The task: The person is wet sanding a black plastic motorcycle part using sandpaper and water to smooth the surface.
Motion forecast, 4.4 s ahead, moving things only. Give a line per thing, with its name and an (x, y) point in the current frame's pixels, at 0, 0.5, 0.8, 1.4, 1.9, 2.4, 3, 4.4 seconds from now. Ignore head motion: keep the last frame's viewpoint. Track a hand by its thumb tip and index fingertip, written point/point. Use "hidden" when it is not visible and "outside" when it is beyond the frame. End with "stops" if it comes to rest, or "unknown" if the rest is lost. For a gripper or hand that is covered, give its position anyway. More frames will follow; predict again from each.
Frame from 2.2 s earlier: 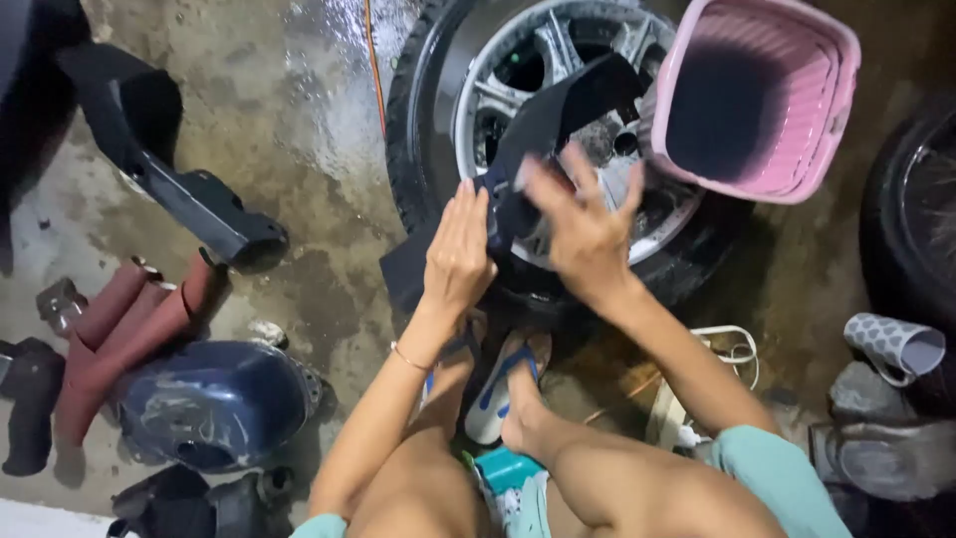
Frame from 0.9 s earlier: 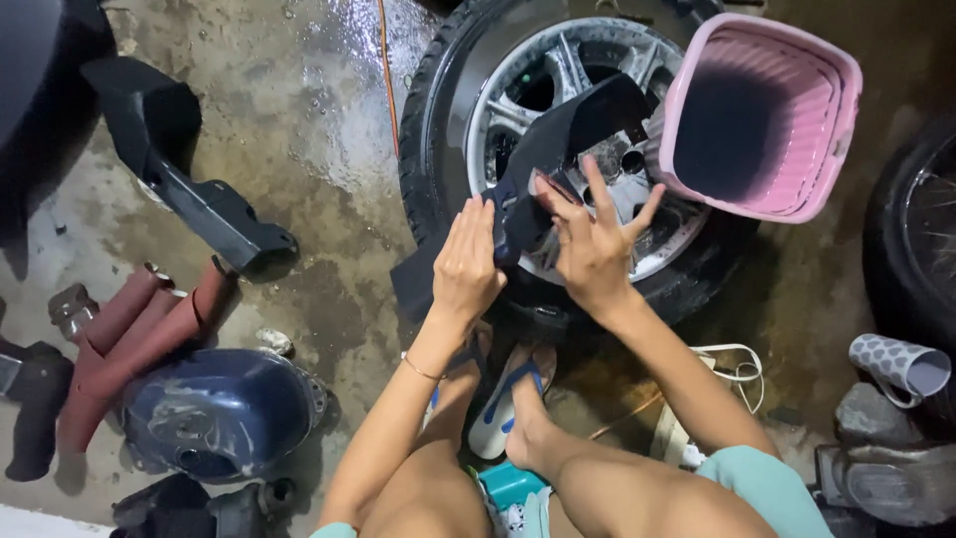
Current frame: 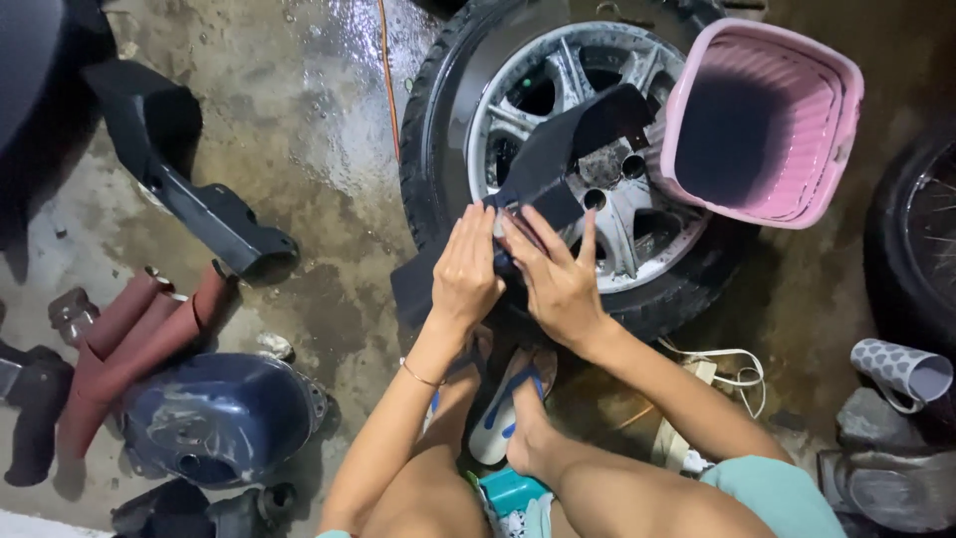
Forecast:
folded red sandpaper piece: (511, 227) (544, 189) (510, 228) (518, 220) (510, 232) (526, 209) (508, 230) (506, 225)
right hand: (515, 255)/(505, 229) (547, 231)/(533, 203) (518, 257)/(506, 230) (538, 237)/(520, 212) (531, 249)/(512, 228) (539, 236)/(526, 219) (524, 248)/(513, 235) (531, 242)/(513, 225)

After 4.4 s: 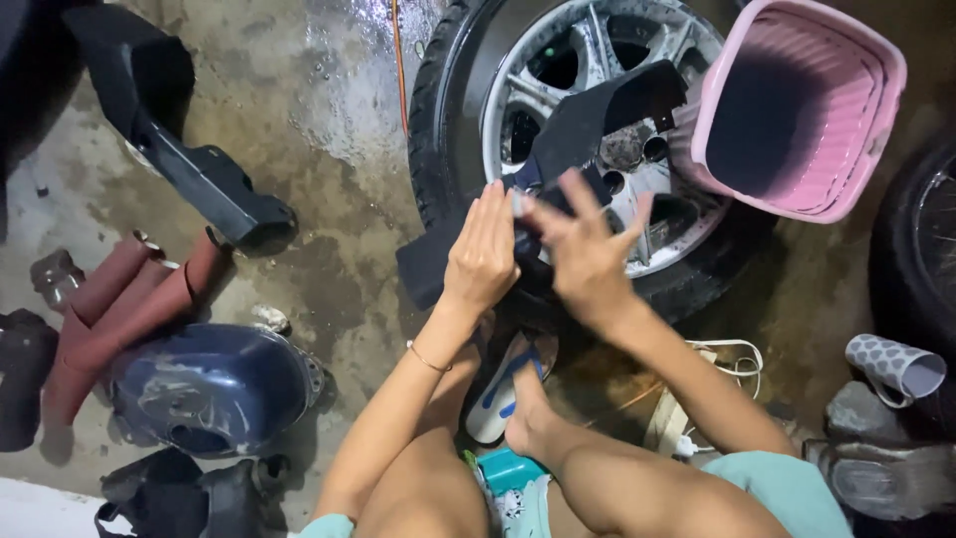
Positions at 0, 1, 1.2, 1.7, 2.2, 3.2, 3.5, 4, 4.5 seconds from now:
folded red sandpaper piece: (526, 206) (641, 205) (641, 206) (657, 204) (579, 233) (543, 215) (536, 219) (556, 206) (605, 162)
left hand: (490, 229)/(511, 184) (509, 230)/(522, 193) (510, 229)/(522, 192) (495, 224)/(513, 182) (480, 223)/(499, 166) (479, 226)/(499, 167) (477, 225)/(498, 165) (475, 225)/(496, 164) (484, 230)/(503, 171)
right hand: (552, 226)/(532, 206) (672, 194)/(655, 178) (689, 197)/(658, 178) (662, 210)/(672, 184) (584, 251)/(588, 225) (554, 235)/(566, 204) (543, 245)/(553, 212) (557, 229)/(569, 194) (602, 195)/(602, 157)

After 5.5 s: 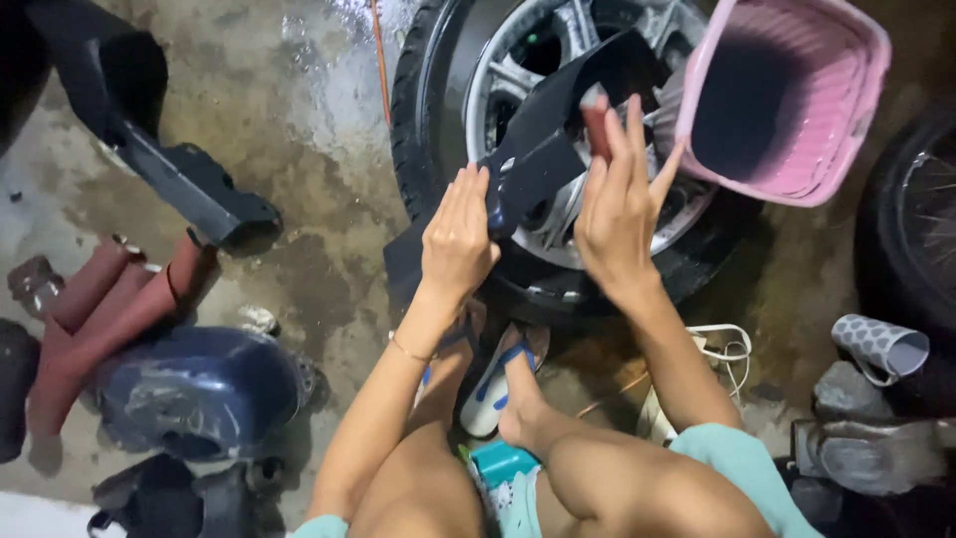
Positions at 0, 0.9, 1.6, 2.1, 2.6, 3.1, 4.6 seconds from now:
folded red sandpaper piece: (596, 126) (578, 151) (588, 139) (611, 150) (568, 184) (608, 134) (578, 188)
right hand: (597, 160)/(608, 119) (587, 177)/(588, 140) (598, 170)/(600, 136) (612, 183)/(620, 145) (576, 210)/(583, 175) (613, 163)/(615, 130) (577, 210)/(589, 191)

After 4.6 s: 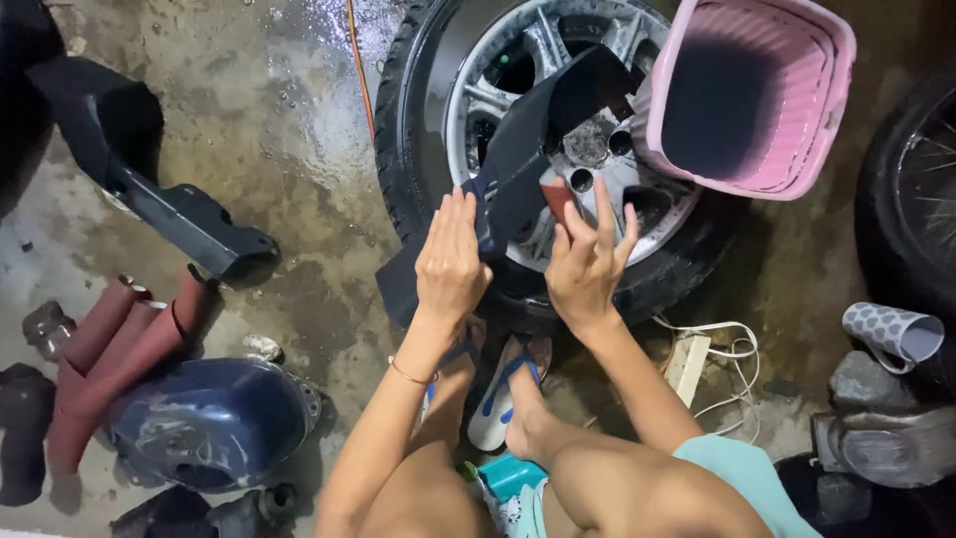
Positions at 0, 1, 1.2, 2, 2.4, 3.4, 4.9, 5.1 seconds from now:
folded red sandpaper piece: (557, 199) (604, 200) (562, 215) (732, 100) (594, 199) (563, 189) (516, 218) (556, 169)
right hand: (559, 221)/(569, 201) (604, 224)/(611, 206) (562, 242)/(570, 222) (740, 115)/(745, 105) (600, 228)/(603, 191) (565, 222)/(572, 191) (531, 251)/(521, 217) (572, 197)/(564, 163)

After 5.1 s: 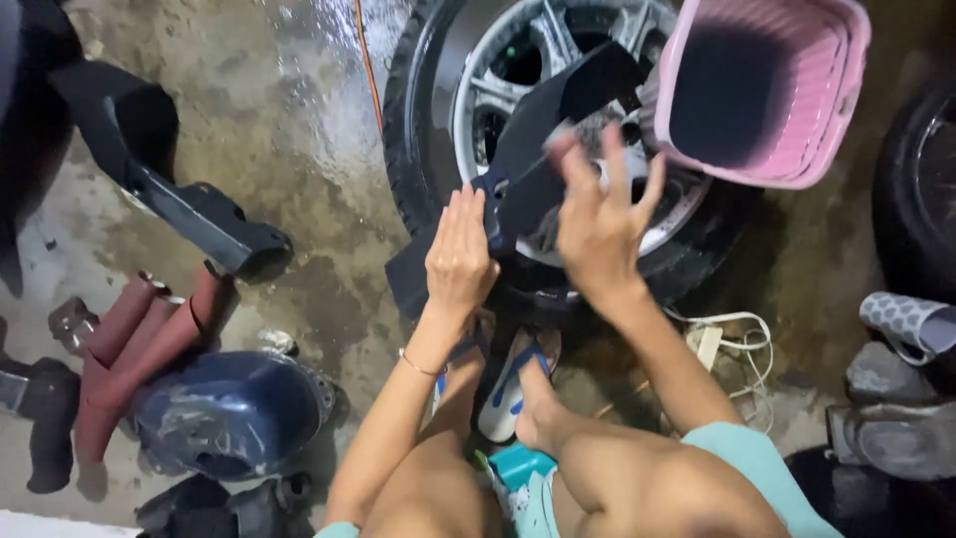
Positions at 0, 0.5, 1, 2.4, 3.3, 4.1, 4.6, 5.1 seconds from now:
folded red sandpaper piece: (563, 154) (550, 150) (505, 217) (546, 161) (507, 217) (505, 212) (496, 205) (503, 217)
left hand: (462, 238)/(479, 186) (463, 234)/(480, 185) (465, 233)/(480, 186) (465, 230)/(480, 186) (470, 236)/(481, 188) (478, 254)/(482, 192) stops
right hand: (578, 182)/(571, 148) (568, 185)/(558, 150) (526, 248)/(511, 219) (566, 186)/(560, 155) (522, 235)/(518, 217) (519, 230)/(512, 217) (509, 222)/(502, 211) (514, 236)/(506, 224)

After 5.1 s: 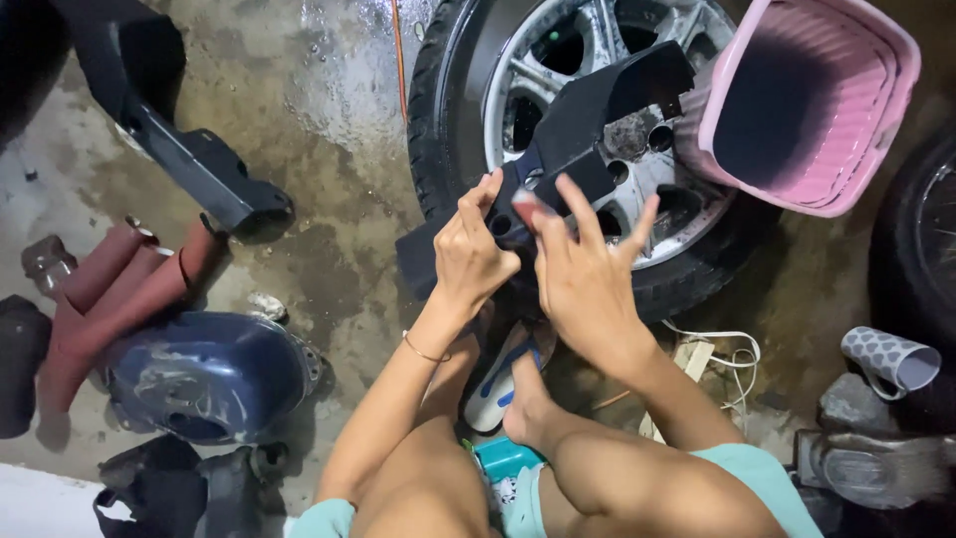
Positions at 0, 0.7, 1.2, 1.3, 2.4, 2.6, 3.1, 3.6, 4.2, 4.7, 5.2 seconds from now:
folded red sandpaper piece: (532, 211) (527, 197) (535, 197) (532, 195) (552, 207) (545, 199) (537, 197) (540, 209) (513, 169) (529, 183) (538, 221)
right hand: (541, 233)/(533, 219) (532, 227)/(522, 197) (541, 236)/(529, 206) (543, 221)/(533, 197) (553, 224)/(576, 196) (554, 228)/(556, 204) (542, 220)/(544, 190) (551, 230)/(543, 216) (531, 187)/(518, 175) (550, 202)/(531, 197) (556, 238)/(538, 233)

